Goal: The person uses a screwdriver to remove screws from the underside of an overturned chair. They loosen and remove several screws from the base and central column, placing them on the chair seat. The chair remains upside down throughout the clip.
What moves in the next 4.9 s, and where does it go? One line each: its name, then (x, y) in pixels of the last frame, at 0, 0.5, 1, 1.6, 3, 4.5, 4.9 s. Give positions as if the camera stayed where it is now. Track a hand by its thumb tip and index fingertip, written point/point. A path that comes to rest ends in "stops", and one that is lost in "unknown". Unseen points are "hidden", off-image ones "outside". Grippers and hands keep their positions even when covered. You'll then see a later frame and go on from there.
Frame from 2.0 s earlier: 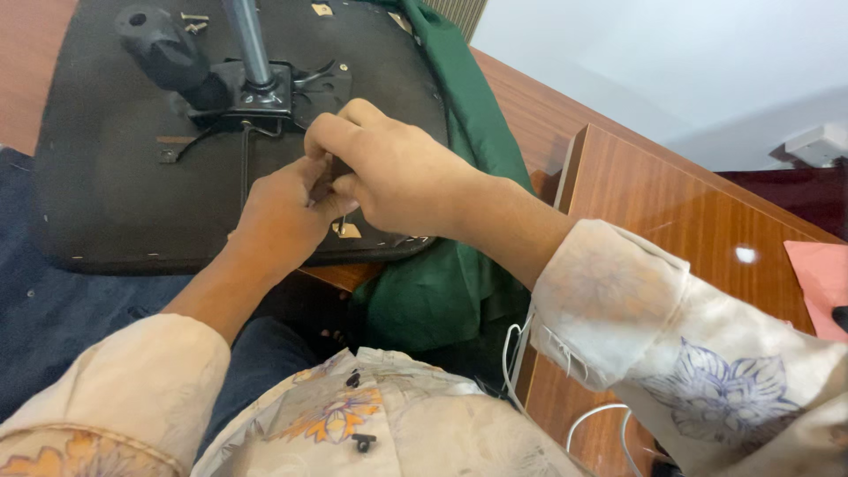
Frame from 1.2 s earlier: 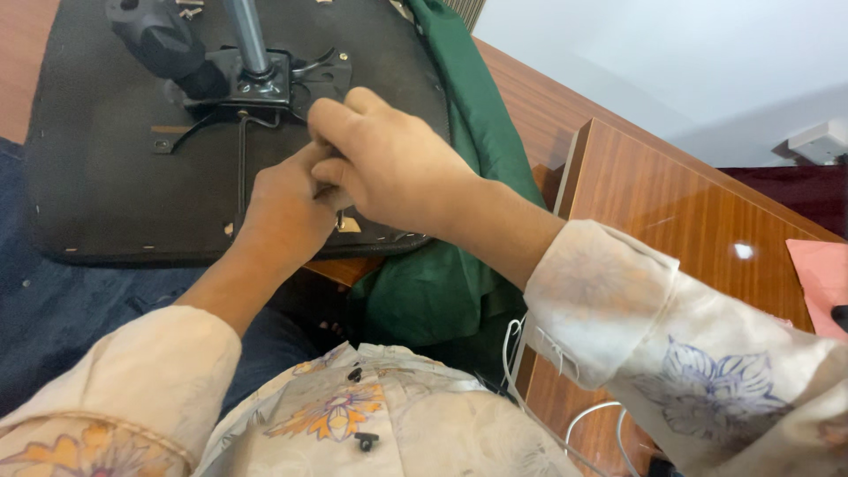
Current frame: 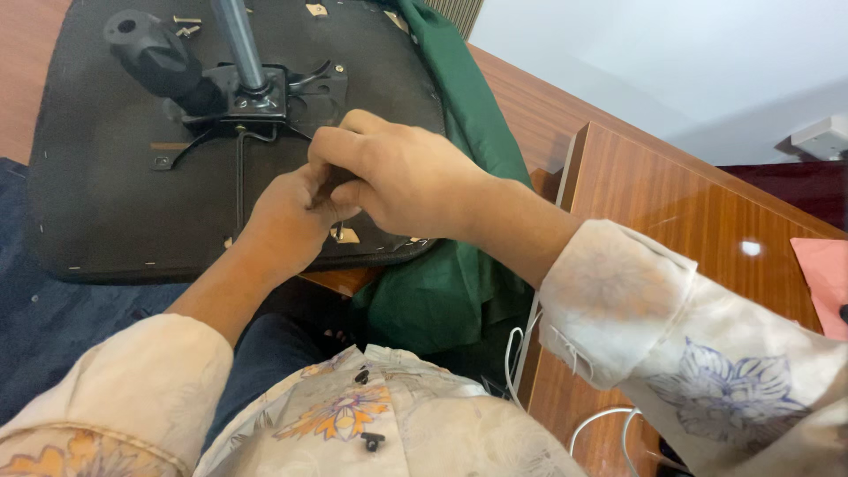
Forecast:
dark-handled screwdriver: (337, 180) (333, 170) (330, 167) (329, 157) (340, 165) (319, 176) (324, 176)
bent black metal chair adjustment lever: (240, 186) (240, 186) (240, 186) (237, 188) (254, 204) (251, 190) (251, 190)
left hand: (360, 204)/(353, 173) (345, 192)/(334, 184) (327, 210)/(326, 184) (258, 234)/(267, 229) (280, 255)/(287, 254) (333, 206)/(314, 199) (344, 214)/(329, 197)
right hand: (340, 199)/(321, 169) (331, 189)/(314, 151) (312, 174)/(309, 142) (312, 164)/(306, 134) (326, 173)/(320, 138) (322, 191)/(317, 161) (323, 193)/(313, 155)

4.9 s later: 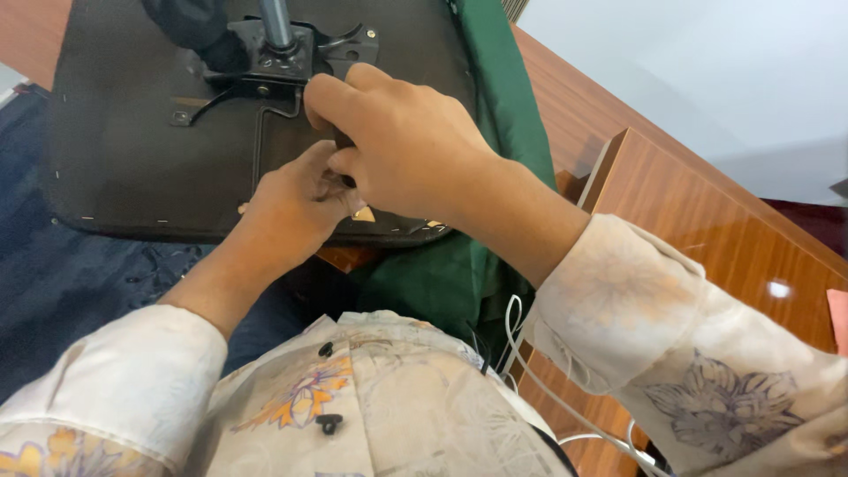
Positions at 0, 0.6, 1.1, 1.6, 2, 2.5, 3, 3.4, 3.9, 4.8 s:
dark-handled screwdriver: (346, 151) (377, 153) (371, 157) (369, 155) (352, 159) (358, 145) (343, 159) (346, 150) stops
left hand: (363, 195)/(349, 175) (319, 199)/(328, 165) (352, 186)/(358, 157) (325, 179)/(331, 146) (362, 177)/(358, 148) (366, 175)/(360, 156) (360, 173)/(351, 154) (366, 186)/(355, 163) (349, 172)/(348, 152) (365, 187)/(359, 167)
right hand: (343, 169)/(337, 128) (359, 138)/(374, 107) (370, 161)/(354, 127) (368, 157)/(363, 120) (347, 179)/(345, 128) (337, 145)/(352, 120) (322, 151)/(330, 135) (341, 164)/(326, 131) (341, 169)/(321, 136) (326, 144)/(343, 123)

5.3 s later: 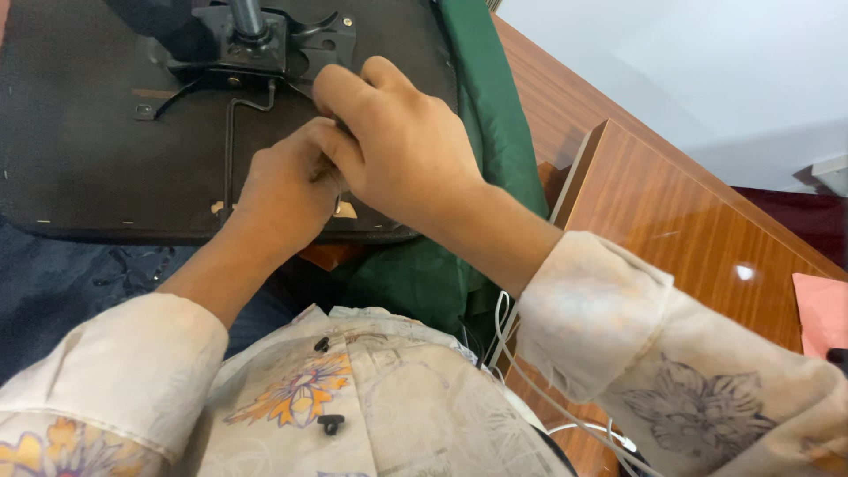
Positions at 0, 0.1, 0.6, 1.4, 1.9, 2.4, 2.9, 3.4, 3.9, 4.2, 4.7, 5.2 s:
dark-handled screwdriver: (342, 133) (345, 134) (329, 144) (358, 148) (352, 135) (342, 138) (334, 137) (325, 135) (333, 148) (336, 142) stops
left hand: (355, 171)/(349, 148) (355, 167)/(350, 147) (341, 174)/(337, 153) (299, 206)/(319, 183) (340, 193)/(342, 157) (334, 153)/(333, 134) (341, 156)/(334, 135) (342, 158)/(332, 138) (348, 171)/(347, 144) (342, 180)/(343, 172) (339, 180)/(349, 162) (345, 185)/(342, 189)
right hand: (321, 129)/(334, 108) (324, 127)/(340, 105) (316, 153)/(315, 118) (352, 152)/(343, 114) (351, 137)/(341, 89) (325, 151)/(315, 98) (330, 150)/(305, 96) (331, 155)/(288, 99) (335, 169)/(303, 107) (297, 157)/(320, 100) (310, 167)/(302, 110) (301, 157)/(311, 109)

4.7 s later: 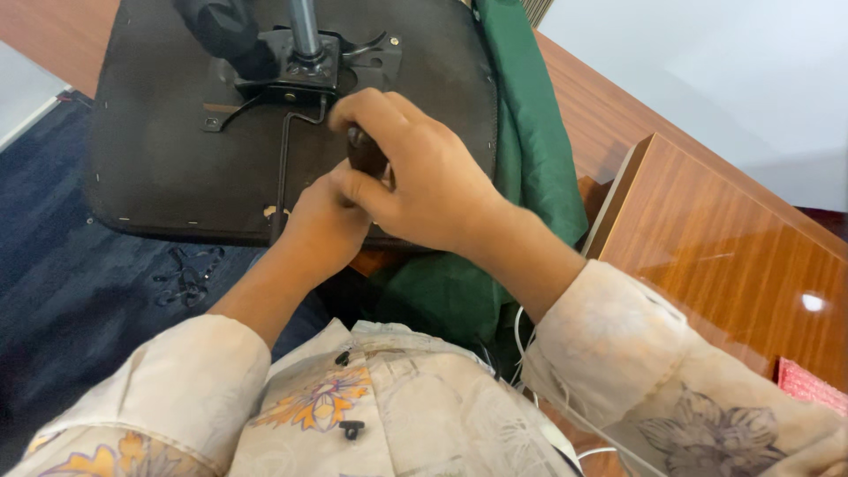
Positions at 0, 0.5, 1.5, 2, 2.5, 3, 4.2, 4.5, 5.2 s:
left hand: (373, 191)/(382, 174) (378, 196)/(374, 199) (372, 198)/(379, 195) (373, 203)/(376, 197) (358, 176)/(354, 165) (381, 192)/(365, 159) (376, 184)/(357, 153) (374, 186)/(369, 160) (370, 176)/(366, 148)
right hand: (348, 182)/(344, 128) (339, 171)/(351, 126) (340, 168)/(342, 118) (334, 172)/(340, 133) (339, 166)/(347, 126) (340, 173)/(355, 146) (350, 172)/(335, 130) (349, 163)/(356, 125) (344, 164)/(334, 102)

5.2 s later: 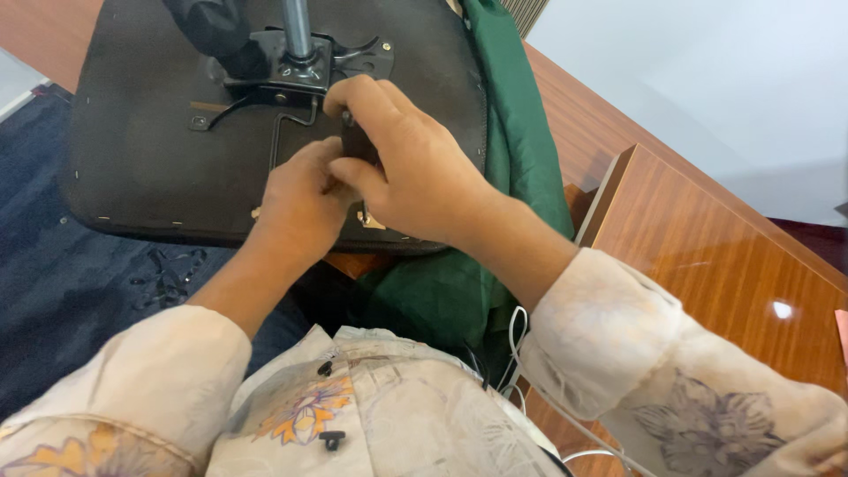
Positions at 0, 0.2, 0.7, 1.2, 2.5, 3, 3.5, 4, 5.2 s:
dark-handled screwdriver: (359, 151) (360, 158) (356, 154) (343, 147) (363, 165) (353, 167) (362, 160) (360, 153) (343, 152)
left hand: (363, 176)/(360, 148) (367, 178)/(361, 160) (369, 176)/(352, 173) (351, 212)/(349, 204) (343, 241)/(343, 221) (344, 240)/(345, 222) (345, 241)/(345, 226) (332, 218)/(336, 214) (354, 182)/(348, 168)
right hand: (337, 163)/(329, 102) (352, 172)/(320, 121) (346, 168)/(320, 119) (335, 157)/(304, 115) (363, 169)/(366, 144) (363, 177)/(342, 145) (367, 175)/(338, 142) (351, 164)/(343, 130) (328, 167)/(330, 146)

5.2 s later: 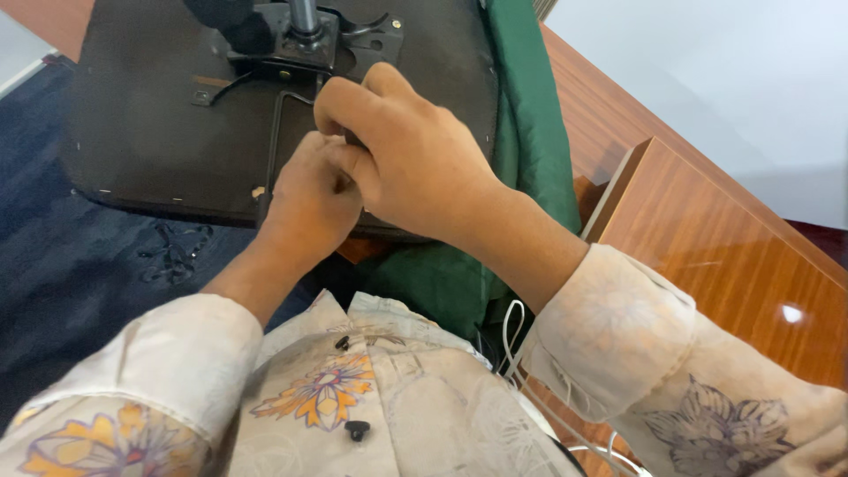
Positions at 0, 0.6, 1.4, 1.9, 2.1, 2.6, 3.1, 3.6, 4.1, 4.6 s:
dark-handled screwdriver: (354, 140) (358, 137) (350, 145) (344, 140) (352, 142) (368, 146) (345, 139) (376, 138) (369, 139) (345, 149)
left hand: (364, 171)/(357, 157) (369, 173)/(365, 169) (364, 185)/(367, 151) (353, 183)/(355, 165) (368, 183)/(364, 168) (373, 189)/(365, 170) (351, 185)/(357, 167) (383, 192)/(371, 178) (378, 181)/(370, 170) (364, 202)/(362, 193)
right hand: (340, 155)/(342, 133) (355, 151)/(340, 111) (342, 159)/(326, 123) (342, 154)/(323, 118) (347, 158)/(324, 124) (346, 160)/(339, 106) (343, 156)/(329, 119) (345, 146)/(351, 95) (359, 152)/(334, 98) (347, 169)/(319, 107)

